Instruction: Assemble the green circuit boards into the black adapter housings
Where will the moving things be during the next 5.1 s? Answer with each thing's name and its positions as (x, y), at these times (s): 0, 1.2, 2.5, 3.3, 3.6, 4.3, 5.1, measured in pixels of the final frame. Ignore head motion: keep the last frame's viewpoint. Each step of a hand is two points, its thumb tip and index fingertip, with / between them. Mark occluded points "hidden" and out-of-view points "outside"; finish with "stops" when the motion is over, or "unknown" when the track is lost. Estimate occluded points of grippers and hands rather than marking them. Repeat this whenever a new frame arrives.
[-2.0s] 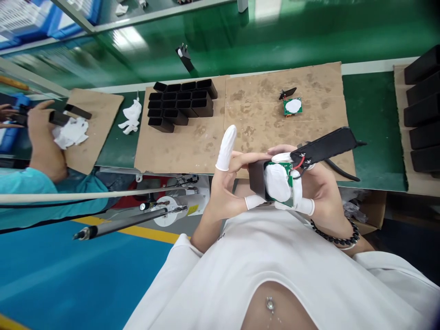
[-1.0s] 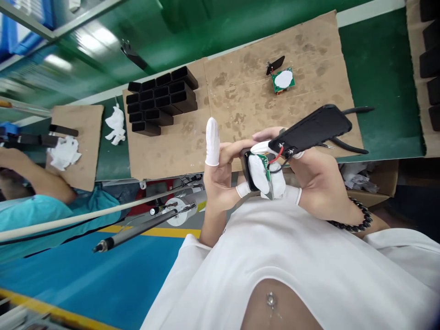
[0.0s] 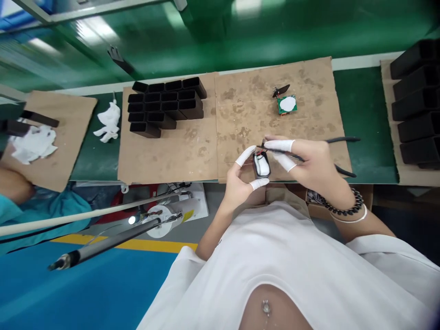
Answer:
black adapter housing: (261, 166) (226, 146) hidden (241, 152) (217, 148) (214, 149) (209, 161)
left hand: (271, 179)/(253, 146) (259, 162)/(254, 143) (277, 168)/(251, 140) (262, 165)/(256, 145) (254, 168)/(258, 150) (234, 164)/(228, 142) (268, 170)/(254, 147)
right hand: (275, 157)/(264, 150) (261, 159)/(256, 157) (263, 158)/(257, 156) (258, 164)/(254, 157) (254, 167)/(247, 162) (255, 169)/(251, 164) (266, 153)/(265, 155)

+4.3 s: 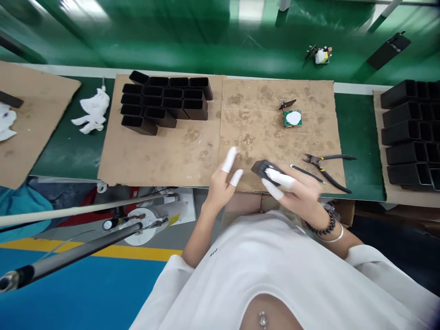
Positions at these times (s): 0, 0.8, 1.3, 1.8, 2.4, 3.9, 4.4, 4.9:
black adapter housing: (265, 171) hidden hidden hidden (298, 48) (255, 48) stops
black adapter housing: (195, 108) (195, 108) (195, 108) (195, 108) (195, 108) (243, 156) (245, 154) (254, 158)
green circuit board with plug cap: (322, 56) (322, 56) (322, 56) (322, 56) (322, 56) (264, 148) (273, 142) (285, 148)
left hand: (240, 172)/(235, 149) (275, 182)/(264, 158) (298, 183)/(272, 160) unknown
right hand: (262, 179)/(258, 174) (276, 164)/(272, 166) (280, 162)/(265, 170) (275, 182)/(269, 167) (290, 78)/(286, 65) (270, 149)/(263, 140) (271, 146)/(266, 140) (277, 158)/(277, 148)

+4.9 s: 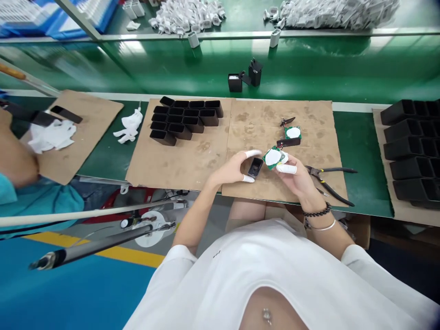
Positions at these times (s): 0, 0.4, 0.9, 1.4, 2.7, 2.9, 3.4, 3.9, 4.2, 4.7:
black adapter housing: (255, 168) (260, 168) (261, 181) (257, 182) (255, 180) (255, 183) (256, 171) (258, 165) (259, 167) (254, 175)
green circuit board with plug cap: (274, 158) (286, 175) (287, 199) (276, 197) (265, 183) (261, 186) hidden hidden hidden hidden
left hand: (254, 183)/(261, 154) (263, 181)/(266, 155) (268, 192)/(273, 160) (265, 192)/(271, 162) (263, 193)/(258, 168) (261, 194)/(257, 170) (258, 179)/(255, 164) (241, 181)/(230, 167) (253, 185)/(238, 163) (269, 183)/(248, 161)
right hand: (274, 168)/(275, 159) (278, 187)/(281, 166) (276, 204)/(278, 167) (269, 202)/(274, 167) (261, 200)/(260, 167) (273, 190)/(274, 161) (258, 176)/(255, 170) (258, 174)/(255, 167) (256, 171)/(261, 167) (263, 175)/(257, 181)

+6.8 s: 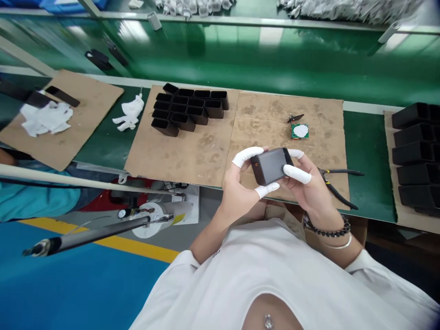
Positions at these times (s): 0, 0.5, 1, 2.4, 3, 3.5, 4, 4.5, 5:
black adapter housing: (272, 166) (331, 54) hidden (257, 54) stops
black adapter housing: (214, 109) (214, 109) (229, 114) (266, 167) (265, 167) (265, 168) (271, 168) (272, 166) (265, 151)
green circuit board with plug cap: (300, 131) (300, 131) (300, 131) (299, 130) (293, 137) (322, 131) (323, 127) (341, 164) (323, 171)
left hand: (280, 184)/(261, 150) (221, 134)/(214, 119) (227, 121)/(232, 121) (269, 177)/(261, 151) (268, 177)/(262, 152) (269, 177)/(263, 152) (276, 180)/(269, 155) (288, 177)/(269, 151) (276, 165)/(255, 140)
right hand: (283, 165)/(284, 155) (325, 63)/(334, 54) unknown

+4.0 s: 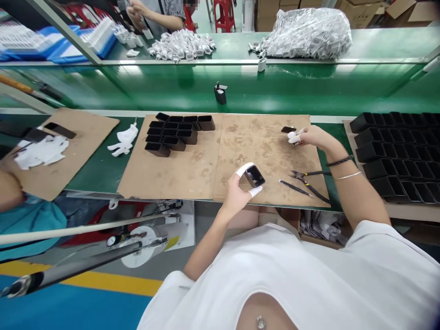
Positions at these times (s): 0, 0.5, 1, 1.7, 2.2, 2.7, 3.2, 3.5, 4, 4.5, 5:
black adapter housing: (254, 176) (251, 173) (248, 162) (260, 166) (275, 166) (266, 169) (262, 170) (262, 170) stops
green circuit board with plug cap: (294, 138) (299, 164) (294, 173) (293, 171) (303, 167) (279, 173) (278, 174) stops
left hand: (259, 186)/(251, 164) (266, 181)/(248, 160) (260, 173)/(239, 154) (257, 176)/(266, 155) (280, 192)/(266, 153) (277, 193)/(264, 154) (275, 189)/(263, 155) (275, 191)/(262, 155) (275, 194)/(264, 155) (275, 197)/(264, 157) (277, 198)/(264, 159)
right hand: (288, 143)/(291, 142) (300, 171)/(284, 157) (294, 181)/(290, 167) (292, 179)/(293, 164) (289, 187)/(311, 150) (278, 187)/(283, 160) (276, 187)/(280, 161) (277, 186)/(278, 160) (277, 187)/(276, 158) (271, 193)/(276, 160) (273, 195)/(278, 161)

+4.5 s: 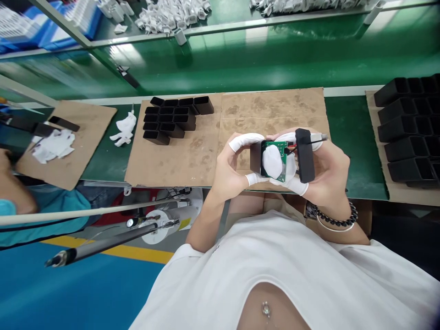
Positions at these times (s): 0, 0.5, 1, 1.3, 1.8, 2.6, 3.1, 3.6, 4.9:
black adapter housing: (257, 159) (258, 160) (257, 162) (259, 164) (262, 168) (261, 166) (260, 165) (260, 165) (257, 162)
green circuit board with plug cap: (274, 160) (276, 162) (274, 164) (275, 168) (276, 172) (274, 170) (275, 168) (271, 168) hidden
left hand: (274, 185)/(262, 140) (277, 186)/(263, 142) (277, 185)/(264, 144) (277, 189)/(265, 147) (276, 192)/(267, 150) (276, 194)/(265, 149) (278, 193)/(265, 148) (278, 188)/(265, 148) (261, 170)/(254, 155)
right hand: (270, 181)/(275, 143) (272, 183)/(278, 144) (272, 180)/(274, 150) (272, 184)/(272, 156) (281, 179)/(276, 158) (275, 179)/(275, 156) (270, 185)/(274, 152) (268, 182)/(268, 152) (260, 163)/(261, 157)

